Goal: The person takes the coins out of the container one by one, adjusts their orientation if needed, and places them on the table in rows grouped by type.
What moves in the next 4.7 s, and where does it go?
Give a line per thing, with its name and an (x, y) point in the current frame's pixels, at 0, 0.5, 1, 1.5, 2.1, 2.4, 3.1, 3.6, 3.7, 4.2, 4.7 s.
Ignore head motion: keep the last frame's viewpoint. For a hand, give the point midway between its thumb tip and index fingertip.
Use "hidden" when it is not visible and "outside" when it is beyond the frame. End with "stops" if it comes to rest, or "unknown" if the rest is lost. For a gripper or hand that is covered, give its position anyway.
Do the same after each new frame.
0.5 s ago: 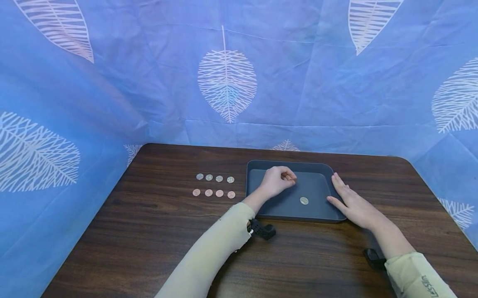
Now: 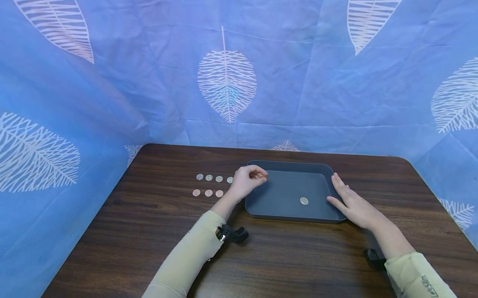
copper coin: (258, 175) (225, 176) (191, 183) (183, 189) (185, 191) stops
left hand: (273, 177) (237, 176) (203, 182) (193, 189) (191, 190) (191, 190) (199, 179) (261, 175) (272, 176) (303, 186) (314, 192)

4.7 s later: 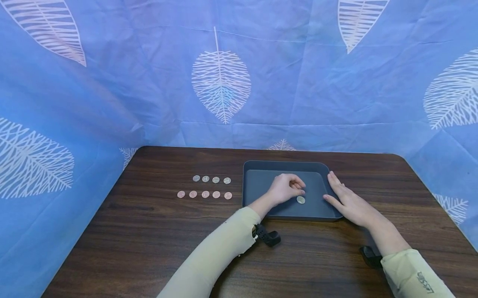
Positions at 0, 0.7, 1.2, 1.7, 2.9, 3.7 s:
silver coin: (301, 199) (301, 199) (300, 197) (297, 188) (190, 174) (182, 181)
left hand: (310, 190) (311, 197) (309, 200) (308, 191) (201, 173) (188, 177)

